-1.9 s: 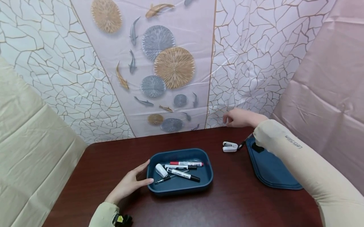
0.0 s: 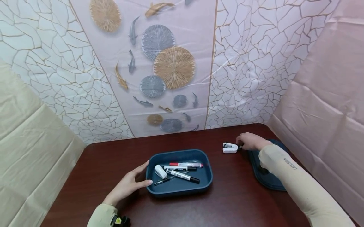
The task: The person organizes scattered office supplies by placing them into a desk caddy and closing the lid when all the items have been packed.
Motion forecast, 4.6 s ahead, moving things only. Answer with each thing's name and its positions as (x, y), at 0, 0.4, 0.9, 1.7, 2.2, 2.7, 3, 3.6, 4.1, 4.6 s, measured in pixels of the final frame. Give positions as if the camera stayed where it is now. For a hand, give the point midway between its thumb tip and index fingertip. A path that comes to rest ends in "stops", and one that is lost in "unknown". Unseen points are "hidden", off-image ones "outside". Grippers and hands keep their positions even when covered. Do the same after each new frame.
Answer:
clear pen with black cap: (241, 147) (241, 147) (241, 147) (243, 144) (243, 145) (243, 145) (242, 140) (240, 129) (235, 127) (223, 129)
right hand: (243, 146) (244, 146) (243, 147) (243, 147) (243, 147) (242, 146) (241, 141) (238, 129) (233, 121) (221, 119)

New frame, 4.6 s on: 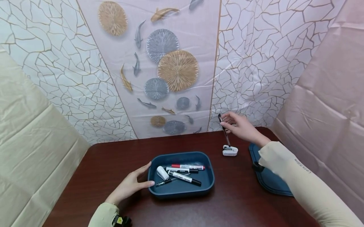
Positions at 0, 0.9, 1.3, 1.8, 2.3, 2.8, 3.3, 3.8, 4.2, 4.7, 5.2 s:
clear pen with black cap: (225, 131) (201, 129) (195, 133) (181, 141) (181, 152) (180, 162) (182, 172) (183, 179) (184, 182) stops
right hand: (224, 121) (203, 119) (196, 124) (179, 135) (175, 148) (173, 160) (174, 170) (173, 178) (175, 182) stops

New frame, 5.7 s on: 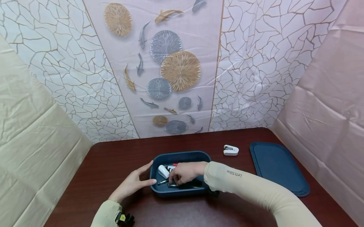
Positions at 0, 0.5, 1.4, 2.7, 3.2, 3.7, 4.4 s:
right hand: (177, 183) (176, 179) (185, 155) (221, 145) (231, 143) (233, 145) (235, 148)

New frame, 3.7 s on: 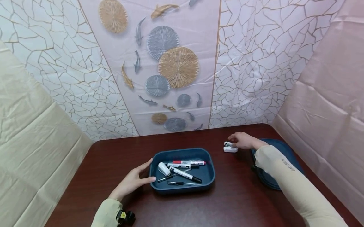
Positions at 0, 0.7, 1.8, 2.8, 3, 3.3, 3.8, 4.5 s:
small white stapler: (230, 148) (230, 147) (230, 148) (232, 136) (232, 130) (231, 125) (221, 126) (205, 131)
right hand: (233, 143) (235, 145) (232, 146) (235, 136) (235, 129) (232, 124) (224, 124) (208, 130)

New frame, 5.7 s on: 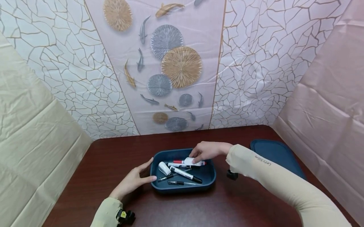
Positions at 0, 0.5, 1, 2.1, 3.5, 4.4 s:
small white stapler: (193, 162) (193, 168) stops
right hand: (194, 159) (194, 166) (195, 169) (198, 169) (196, 141) (260, 127)

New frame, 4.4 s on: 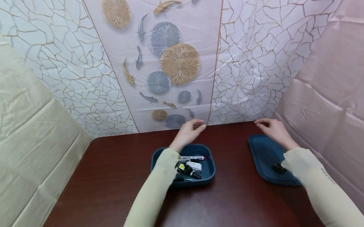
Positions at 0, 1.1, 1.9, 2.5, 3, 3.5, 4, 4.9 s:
dark blue caddy lid: (275, 159) (275, 159) (275, 159) (268, 162) (265, 165) (265, 166) (265, 165) (257, 138)
left hand: (208, 124) (255, 147) (253, 158) (250, 157) (247, 158) (247, 158) (247, 155) (237, 130)
right hand: (257, 123) (294, 147) (293, 153) (287, 157) (284, 160) (285, 160) (286, 157) (275, 133)

